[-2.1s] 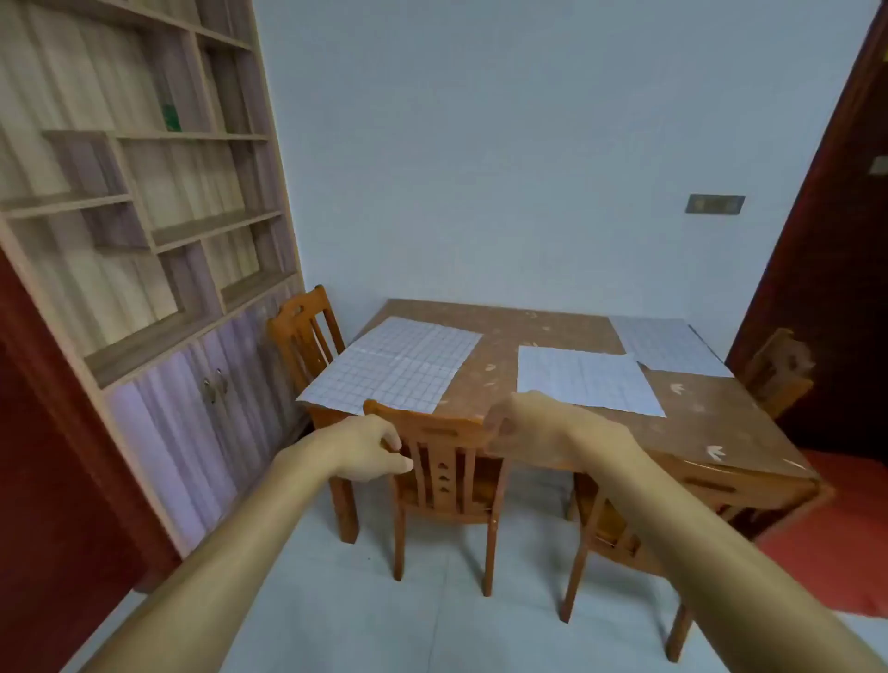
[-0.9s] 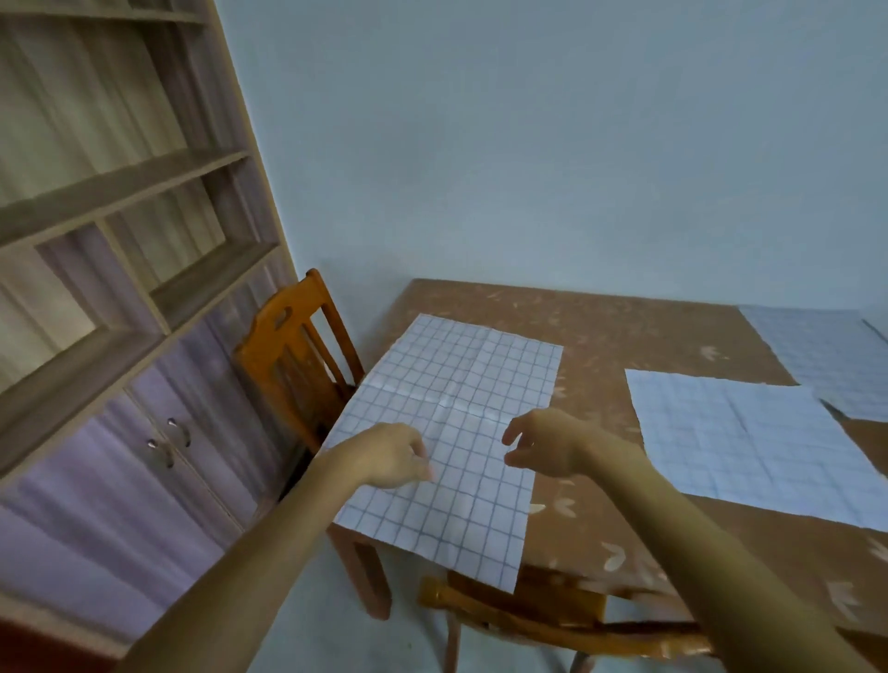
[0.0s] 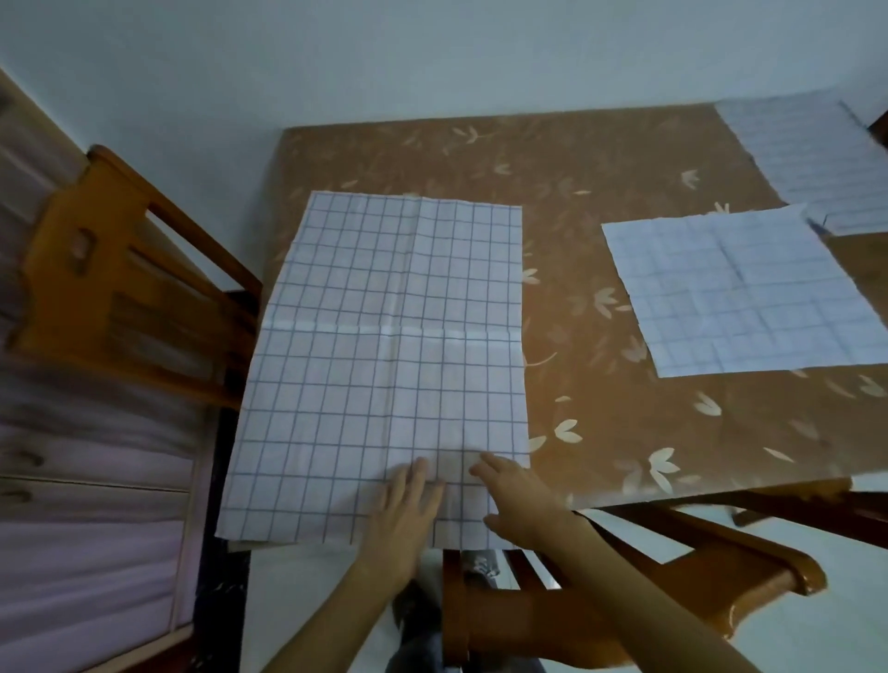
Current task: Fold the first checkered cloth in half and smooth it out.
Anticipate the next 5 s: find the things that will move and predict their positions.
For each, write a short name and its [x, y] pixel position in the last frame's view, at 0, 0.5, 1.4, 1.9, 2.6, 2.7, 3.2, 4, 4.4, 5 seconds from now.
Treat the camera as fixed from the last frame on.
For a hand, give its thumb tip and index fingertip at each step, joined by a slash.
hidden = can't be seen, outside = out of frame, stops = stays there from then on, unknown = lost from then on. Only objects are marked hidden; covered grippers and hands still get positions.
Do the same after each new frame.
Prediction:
white checkered cloth: [384, 430] [384, 429] [412, 410] [392, 421] [349, 453] [351, 458] [350, 460] [351, 463] [350, 466] [343, 459]
left hand: [410, 538]/[439, 470] [438, 467]/[441, 466] [457, 483]/[456, 437] [408, 404]/[430, 419] [290, 496]/[285, 499] [283, 504]/[278, 506] [280, 480]/[280, 463] [322, 477]/[316, 435] [327, 485]/[321, 439] [404, 455]/[431, 449]
right hand: [487, 515]/[473, 469] [477, 500]/[469, 458] [545, 411]/[531, 396] [454, 455]/[432, 437] [342, 478]/[339, 473] [360, 473]/[350, 451] [344, 482]/[341, 429] [341, 447]/[352, 408] [378, 436]/[389, 397] [455, 472]/[451, 478]

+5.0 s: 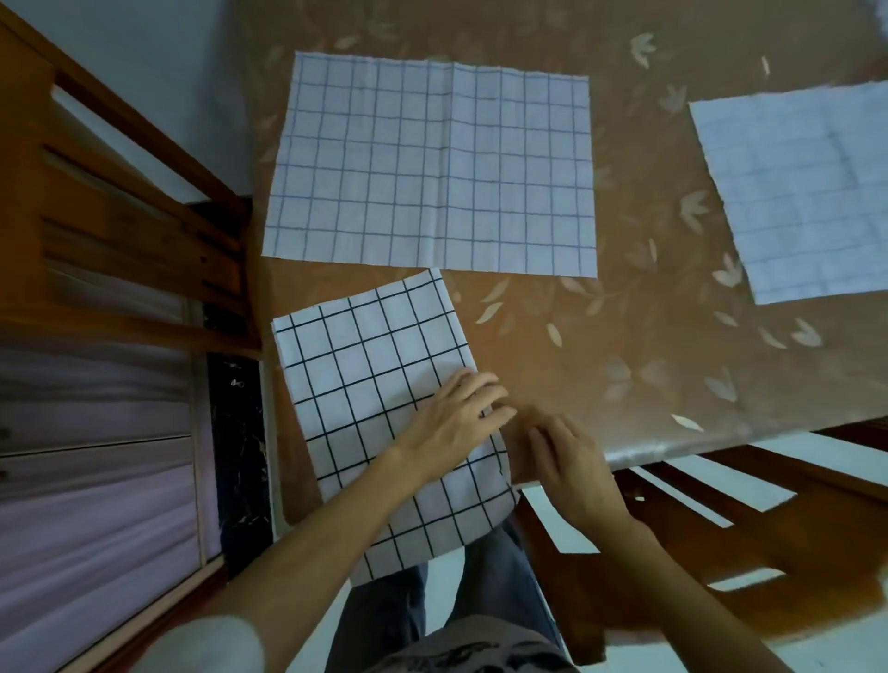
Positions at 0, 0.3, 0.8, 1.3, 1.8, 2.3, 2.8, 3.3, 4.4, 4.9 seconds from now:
white checkered cloth: [391, 416] [393, 420] [386, 405] [387, 412] [388, 397] [380, 401] [385, 419] [390, 421] [418, 354] [404, 338]
left hand: [471, 413]/[503, 404] [465, 393]/[474, 395] [452, 353]/[452, 348] [444, 353]/[446, 347] [448, 382]/[440, 340] [407, 372]/[399, 333] [318, 383]/[288, 346] [322, 379]/[287, 337] [358, 314]/[327, 296] [327, 294]/[326, 302]
right hand: [538, 431]/[533, 438] [546, 448]/[529, 445] [523, 464]/[514, 428] [548, 438]/[554, 446] [477, 446]/[463, 395] [469, 383]/[472, 361] [482, 408]/[491, 423] [453, 376]/[471, 381] [444, 312]/[449, 308] [459, 287]/[447, 271]

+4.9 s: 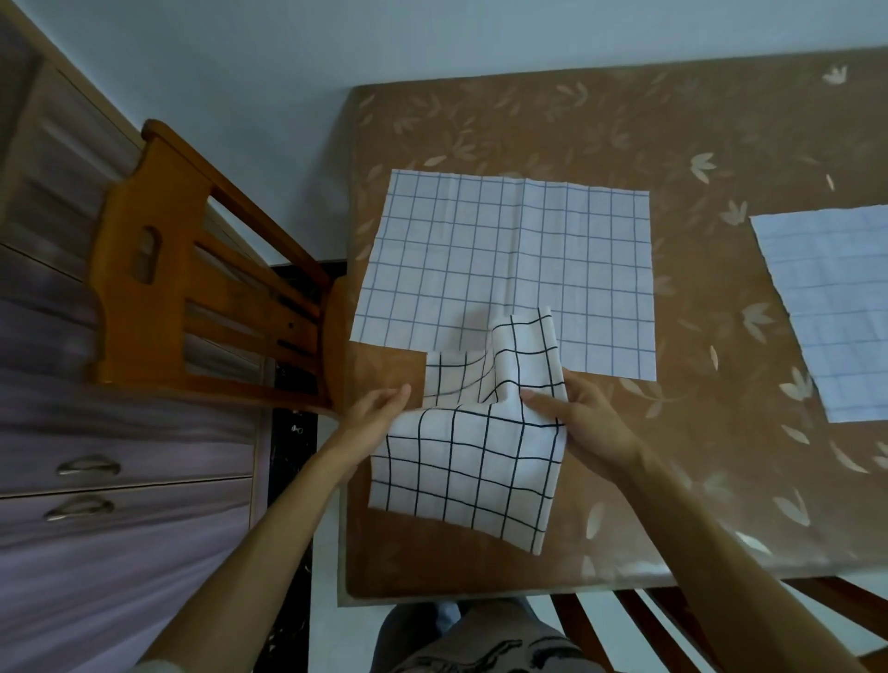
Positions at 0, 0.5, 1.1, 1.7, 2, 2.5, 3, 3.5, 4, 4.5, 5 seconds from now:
white checkered cloth: [472, 433] [468, 436] [463, 441] [486, 502] [485, 488] [490, 444] [507, 435] [501, 438] [505, 432] [500, 460] [493, 450]
left hand: [407, 386]/[402, 388] [393, 394]/[395, 373] [372, 414]/[372, 406] [434, 473]/[426, 461] [481, 441]/[470, 432] [469, 397]/[456, 388] [475, 384]/[458, 382] [457, 438]/[457, 413] [449, 429]/[456, 404] [435, 415]/[456, 419] [450, 465]/[459, 412]
right hand: [526, 396]/[515, 377] [546, 430]/[547, 397] [572, 433]/[579, 433] [519, 406]/[524, 422] [480, 393]/[481, 397] [533, 438]/[529, 423] [544, 404]/[539, 406] [541, 425]/[537, 424] [552, 435]/[534, 427] [566, 418]/[547, 431] [534, 424]/[536, 402]

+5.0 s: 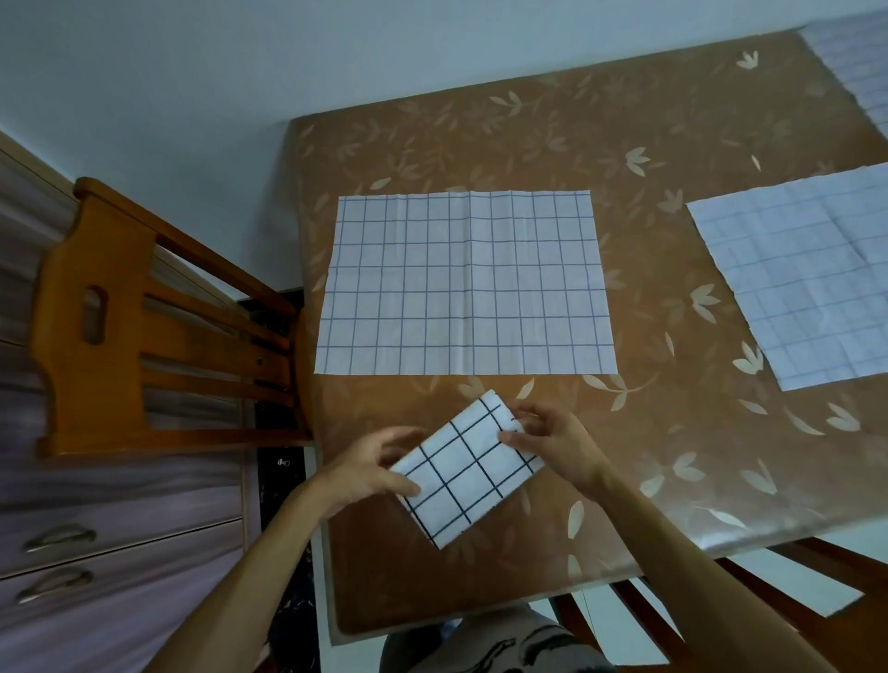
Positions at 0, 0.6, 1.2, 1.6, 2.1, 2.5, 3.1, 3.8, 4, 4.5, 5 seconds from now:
white checkered cloth: [465, 466] [457, 440] [458, 442] [461, 448] [460, 474] [458, 468] [459, 456] [461, 464] [427, 473] [411, 466] [403, 475]
left hand: [424, 488]/[428, 433] [442, 444]/[443, 438] [426, 449]/[428, 437] [418, 452]/[429, 440] [440, 463]/[432, 445] [433, 459]/[425, 431] [454, 499]/[447, 460] [446, 488]/[438, 448] [409, 498]/[402, 460] [406, 491]/[396, 447] [398, 505]/[382, 457]
right hand: [502, 435]/[502, 412] [472, 454]/[465, 446] [518, 430]/[492, 427] [495, 441]/[481, 435] [493, 448]/[487, 430] [493, 455]/[492, 426] [451, 481]/[446, 437] [473, 472]/[489, 430] [438, 481]/[453, 438] [415, 485]/[419, 439] [419, 491]/[423, 441]

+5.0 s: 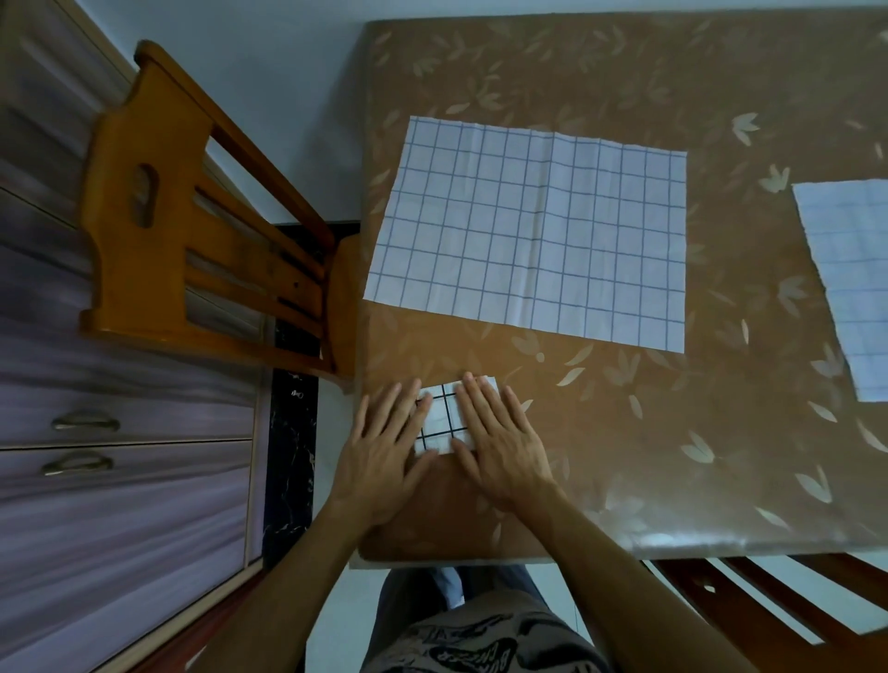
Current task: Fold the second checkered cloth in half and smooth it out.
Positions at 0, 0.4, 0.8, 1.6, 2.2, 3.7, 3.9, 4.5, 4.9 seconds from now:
white checkered cloth: [443, 418] [462, 419] stops
white checkered cloth: [537, 229] [537, 229] [537, 229] [537, 229] [544, 235] [749, 434] [734, 425] [711, 377] [669, 357]
left hand: [434, 446]/[422, 396] [426, 420]/[413, 395] [426, 361]/[427, 352] [581, 310]/[587, 292] [604, 367]/[614, 298] [707, 506]/[742, 511] [667, 509]/[676, 494] [630, 357]/[618, 365] [592, 305]/[575, 332]
right hand: [457, 436]/[467, 387] [490, 417]/[484, 393] [517, 364]/[507, 347] [671, 322]/[693, 314] [649, 330]/[640, 355] outside outside/[881, 543] [867, 377]/[887, 336] [778, 313]/[804, 283]

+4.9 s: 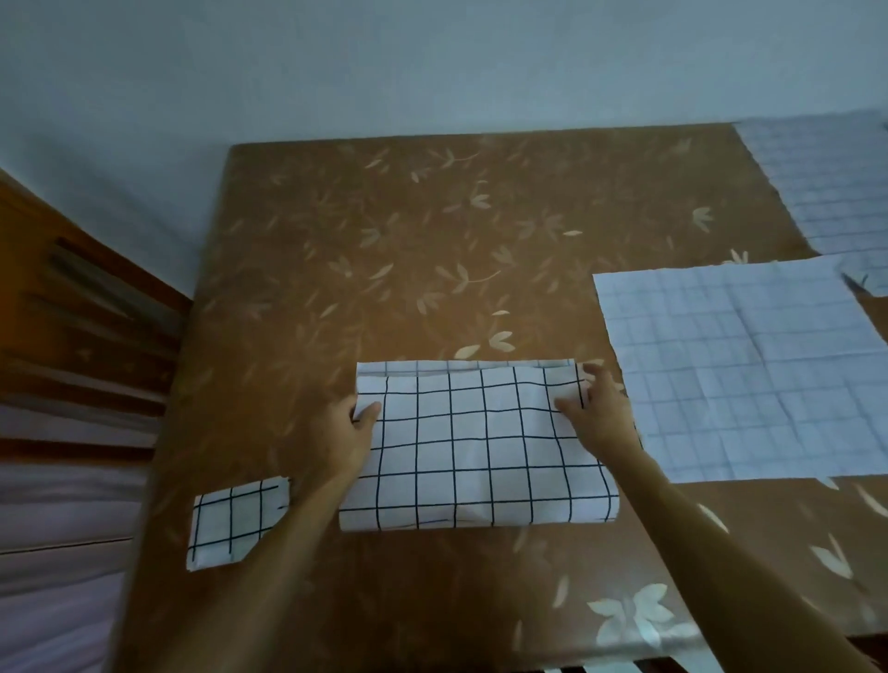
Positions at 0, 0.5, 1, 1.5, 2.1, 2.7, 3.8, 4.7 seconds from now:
white checkered cloth: [475, 444] [479, 438] [472, 439] [473, 441] [477, 439] [472, 442] [482, 524] [464, 526]
left hand: [377, 399]/[366, 426] [405, 393]/[370, 365] [466, 468]/[455, 421] [463, 477]/[448, 425] [436, 491]/[428, 437] [521, 541]/[526, 520] [449, 547]/[451, 558] [385, 518]/[378, 525]
right hand: [558, 400]/[584, 369] [559, 379]/[581, 360] [477, 446]/[484, 405] [479, 453]/[491, 406] [547, 453]/[549, 414] [591, 526]/[591, 519] [570, 636]/[567, 601] [540, 519]/[548, 540]

